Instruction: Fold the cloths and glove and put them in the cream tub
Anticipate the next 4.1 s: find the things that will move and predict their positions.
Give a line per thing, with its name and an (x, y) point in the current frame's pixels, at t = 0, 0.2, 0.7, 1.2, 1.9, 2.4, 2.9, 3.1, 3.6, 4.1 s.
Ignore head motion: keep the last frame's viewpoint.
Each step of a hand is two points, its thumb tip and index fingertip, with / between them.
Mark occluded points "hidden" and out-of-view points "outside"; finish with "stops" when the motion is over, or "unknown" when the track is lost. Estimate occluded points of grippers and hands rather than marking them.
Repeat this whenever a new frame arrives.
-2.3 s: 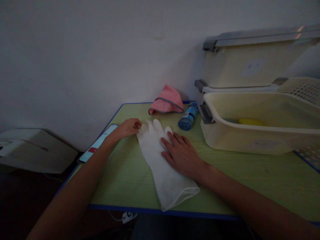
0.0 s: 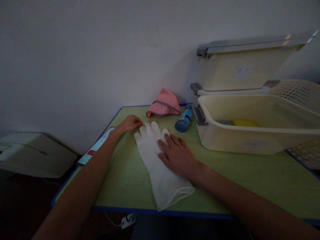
left hand: (143, 122)/(142, 126) (148, 117)/(145, 123) (147, 121)/(149, 119) (145, 123)/(149, 123) (145, 121)/(150, 119) (145, 124)/(148, 123) (146, 122)/(148, 123) (146, 123)/(148, 124) (154, 121)/(155, 121) (147, 123)/(150, 123)

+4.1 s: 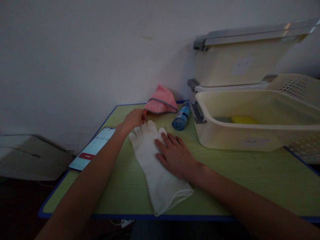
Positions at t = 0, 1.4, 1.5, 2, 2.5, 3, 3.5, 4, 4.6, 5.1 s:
left hand: (143, 122)/(146, 122) (152, 122)/(153, 122) (152, 122)/(153, 122) (151, 121)/(153, 122) (153, 122)/(154, 123) (151, 121)/(154, 123) (151, 121)/(153, 121) (151, 121)/(153, 124) (150, 120)/(154, 121) (151, 120)/(151, 121)

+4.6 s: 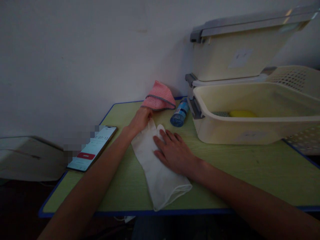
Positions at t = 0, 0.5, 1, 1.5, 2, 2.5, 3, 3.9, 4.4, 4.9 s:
left hand: (148, 117)/(152, 118) (149, 117)/(149, 119) (149, 117)/(150, 118) (149, 117)/(150, 118) (150, 119)/(150, 119) (149, 118)/(150, 117) (150, 116)/(151, 118) (155, 125)/(153, 119) (155, 125)/(154, 120) (159, 123)/(159, 125)

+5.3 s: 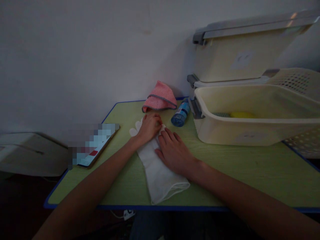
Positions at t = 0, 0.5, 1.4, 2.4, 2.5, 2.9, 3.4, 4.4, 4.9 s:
left hand: (161, 124)/(161, 125) (160, 123)/(162, 124) (155, 119)/(159, 118) (165, 156)/(169, 150) (161, 134)/(163, 128) (162, 127)/(164, 123) (160, 128)/(164, 126) (149, 140)/(157, 142) (149, 138)/(157, 142)
right hand: (156, 148)/(158, 138) (156, 149)/(158, 139) (171, 137)/(168, 139) (167, 136)/(165, 129) (167, 136)/(165, 130) (167, 137)/(166, 130) (167, 136)/(166, 124) (169, 138)/(165, 138) (170, 137)/(165, 139)

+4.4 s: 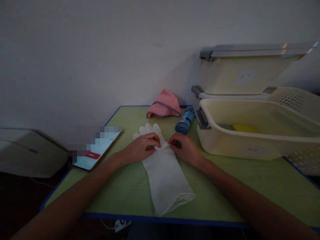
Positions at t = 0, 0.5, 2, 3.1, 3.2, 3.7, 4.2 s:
left hand: (153, 146)/(161, 149) (153, 145)/(160, 149) (150, 137)/(155, 140) (154, 143)/(163, 142) (156, 146)/(164, 144) (159, 148)/(164, 148) (157, 148)/(164, 147)
right hand: (172, 145)/(169, 146) (173, 145)/(169, 146) (171, 150)/(168, 148) (168, 156)/(160, 150) (167, 156)/(159, 150) (168, 160)/(159, 155) (175, 204)/(174, 205)

